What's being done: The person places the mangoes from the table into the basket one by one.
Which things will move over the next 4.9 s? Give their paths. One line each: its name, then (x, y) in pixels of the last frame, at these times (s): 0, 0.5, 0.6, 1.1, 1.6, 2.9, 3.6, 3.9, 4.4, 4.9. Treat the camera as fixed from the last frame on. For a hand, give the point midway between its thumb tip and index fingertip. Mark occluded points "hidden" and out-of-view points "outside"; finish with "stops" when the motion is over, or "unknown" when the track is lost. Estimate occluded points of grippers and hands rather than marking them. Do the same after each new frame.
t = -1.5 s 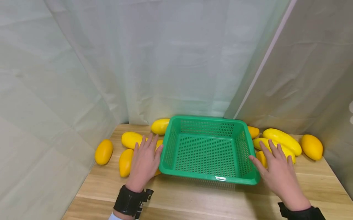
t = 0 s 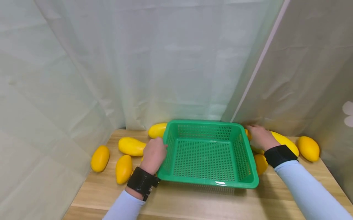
small orange-yellow mango: (248, 134) hidden hidden hidden (250, 135) (233, 127) (218, 138) (217, 140) stops
right hand: (240, 133) (237, 133) (236, 133) (236, 139) (247, 139) (229, 130) (214, 141) stops

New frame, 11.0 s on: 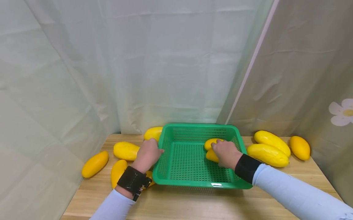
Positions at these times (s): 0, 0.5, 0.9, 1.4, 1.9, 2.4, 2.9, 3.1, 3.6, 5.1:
long yellow mango: (269, 155) (269, 155) (269, 155) (269, 155) (269, 155) (269, 155) (269, 155) (275, 155) (274, 155) (273, 161)
right hand: (211, 156) (211, 156) (210, 157) (211, 157) (213, 153) (234, 132) (258, 144) (258, 149) (255, 154) (256, 158)

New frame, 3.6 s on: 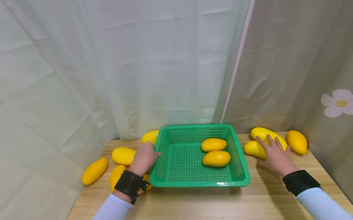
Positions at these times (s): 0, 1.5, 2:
long yellow mango: (263, 150) (263, 156) (259, 139)
right hand: (252, 151) (253, 155) (251, 138)

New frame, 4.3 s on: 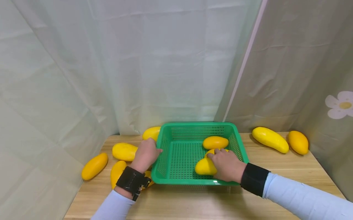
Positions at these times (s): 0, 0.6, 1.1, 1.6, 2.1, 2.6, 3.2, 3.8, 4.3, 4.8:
right hand: (205, 167) (204, 168) (207, 173) (208, 173) (210, 163) (228, 140) (252, 131) (258, 134) (258, 136) (257, 139)

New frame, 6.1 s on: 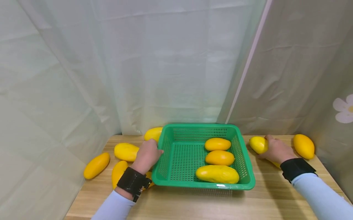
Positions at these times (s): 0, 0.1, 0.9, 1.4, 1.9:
long yellow mango: (265, 149) (265, 149) (261, 135) (250, 131) (231, 129)
right hand: (256, 148) (255, 147) (253, 132) (243, 130) (225, 128)

